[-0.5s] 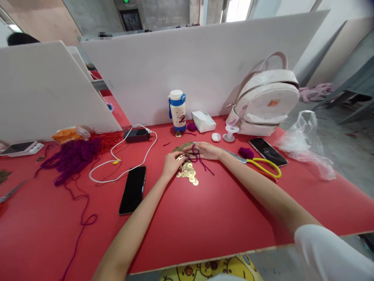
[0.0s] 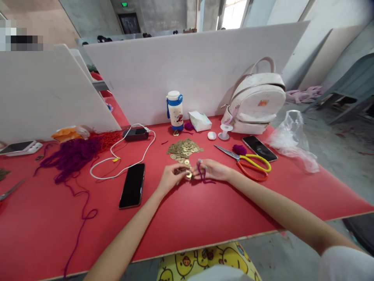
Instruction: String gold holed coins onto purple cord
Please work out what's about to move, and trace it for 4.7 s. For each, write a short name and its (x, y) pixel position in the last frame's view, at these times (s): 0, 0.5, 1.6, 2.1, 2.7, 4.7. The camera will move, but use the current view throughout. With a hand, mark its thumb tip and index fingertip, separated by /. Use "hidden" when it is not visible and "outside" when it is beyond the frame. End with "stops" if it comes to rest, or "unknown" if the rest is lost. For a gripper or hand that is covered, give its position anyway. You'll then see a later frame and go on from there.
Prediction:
purple cord strung with gold coins: (191, 173) (189, 176) (183, 180) (181, 160) (194, 183) (195, 184)
left hand: (188, 173)/(189, 169) (184, 178)/(188, 176) (181, 180)/(179, 182) (179, 156)/(180, 155) (190, 186)/(191, 183) (179, 235)/(192, 232)
right hand: (199, 162)/(199, 168) (198, 166)/(201, 172) (194, 170)/(198, 175) (188, 153)/(188, 154) (215, 165)/(219, 176) (216, 188)/(207, 183)

